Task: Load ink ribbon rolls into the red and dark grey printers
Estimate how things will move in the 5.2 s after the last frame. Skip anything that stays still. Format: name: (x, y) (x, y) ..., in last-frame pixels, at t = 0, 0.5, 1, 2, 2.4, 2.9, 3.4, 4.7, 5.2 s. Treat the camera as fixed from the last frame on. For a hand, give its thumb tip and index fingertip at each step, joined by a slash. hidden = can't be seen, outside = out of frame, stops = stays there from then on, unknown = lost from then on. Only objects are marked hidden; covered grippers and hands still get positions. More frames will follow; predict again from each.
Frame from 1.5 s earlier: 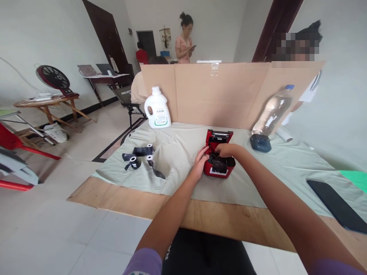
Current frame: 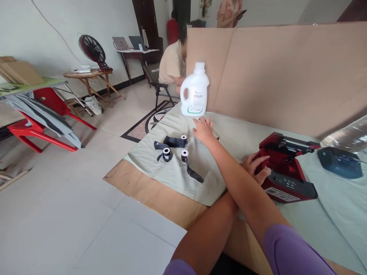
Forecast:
red printer with black lid: (285, 174) (294, 183) (325, 196) (325, 196) (325, 196) (316, 195) (316, 194) (303, 189) (300, 188)
black ink ribbon roll: (185, 157) (188, 157) (253, 160) (254, 168) (285, 182) (286, 174) hidden hidden hidden
left hand: (269, 169)/(271, 157) (268, 170)/(273, 160) (262, 164)/(265, 163) (276, 172)/(259, 151) (284, 183)/(290, 178) (284, 193)/(300, 190) (294, 193)/(298, 189) (276, 173)/(281, 171) (269, 171)/(276, 173)
right hand: (193, 130)/(192, 124) (188, 160)/(186, 157) (278, 157)/(277, 153) (268, 168)/(266, 165) (291, 170)/(281, 163) (288, 171)/(279, 164) (280, 169)/(272, 164) (309, 178)/(295, 158) (308, 180)/(297, 160)

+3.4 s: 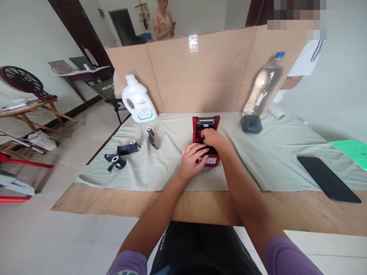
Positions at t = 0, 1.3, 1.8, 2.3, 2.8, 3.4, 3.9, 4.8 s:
black ink ribbon roll: (150, 133) (150, 133) (150, 133) (150, 133) (150, 133) (150, 133) (155, 135) (151, 155)
left hand: (207, 155)/(210, 151) (194, 146)/(199, 143) (192, 146)/(198, 146) (191, 147)/(197, 144) (192, 147)/(196, 144) (175, 139)/(178, 134) (155, 132)/(154, 131) (196, 144)/(199, 140)
right hand: (206, 142)/(201, 141) (218, 142)/(214, 131) (218, 143)/(214, 132) (220, 140)/(215, 132) (220, 141)/(216, 133) (219, 142)/(216, 133) (219, 142)/(216, 132) (213, 161)/(217, 144)

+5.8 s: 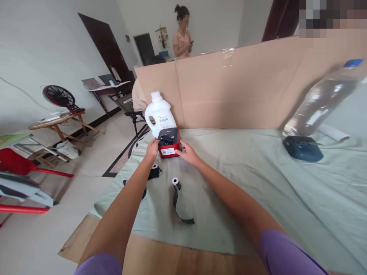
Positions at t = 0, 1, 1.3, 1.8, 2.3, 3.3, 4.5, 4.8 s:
small dark grey printer: (303, 148) (301, 150) (261, 163) (244, 173) (242, 176) (245, 177) stops
left hand: (157, 139)/(157, 136) (286, 243)/(281, 213) (287, 250)/(286, 224) (285, 250)/(285, 231) (231, 187)/(230, 176) (230, 187)/(230, 170) (235, 174)/(229, 176) (237, 174)/(230, 176)
right hand: (175, 152)/(179, 140) (287, 157)/(314, 153) (255, 173)/(277, 164) (237, 182)/(258, 171) (236, 186)/(252, 168) (238, 189)/(255, 170) stops

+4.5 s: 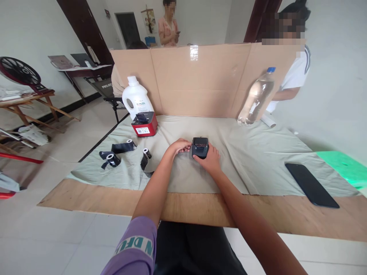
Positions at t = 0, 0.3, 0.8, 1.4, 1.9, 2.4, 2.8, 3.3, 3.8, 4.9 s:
left hand: (195, 146)/(190, 147) (196, 146)/(190, 147) (196, 145)/(191, 148) (197, 145)/(192, 147) (197, 145)/(192, 147) (197, 144)/(192, 147) (195, 145)/(193, 146) (191, 143)/(195, 142) (191, 143)/(194, 135) (201, 145)/(203, 143)

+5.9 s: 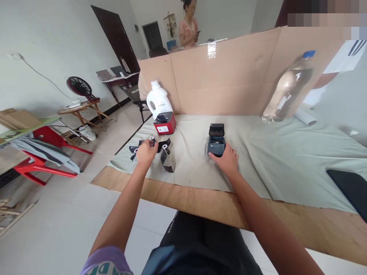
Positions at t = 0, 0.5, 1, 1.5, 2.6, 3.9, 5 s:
black ink ribbon roll: (166, 150) (166, 150) (181, 149) (209, 141) (214, 145) (216, 147) hidden
left hand: (159, 143)/(155, 144) (168, 146)/(166, 150) (186, 152)/(180, 142) (211, 145)/(207, 134) (217, 156)/(211, 143) (217, 153)/(215, 144) (218, 160)/(226, 161)
right hand: (211, 153)/(225, 143) (211, 153)/(225, 143) (213, 149)/(221, 140) (209, 143)/(209, 140) (219, 137)/(214, 135) (219, 140)/(215, 138) (222, 141)/(220, 139)

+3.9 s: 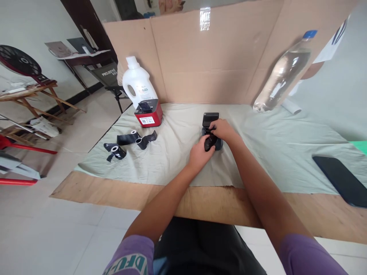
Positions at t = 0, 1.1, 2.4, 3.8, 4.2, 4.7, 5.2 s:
small dark grey printer: (215, 141) (211, 142) (207, 139) stops
left hand: (213, 147)/(210, 137) (214, 155)/(223, 155) stops
right hand: (213, 133)/(209, 131) (218, 134)/(215, 132) (209, 133)/(208, 127) (205, 139)/(212, 131) stops

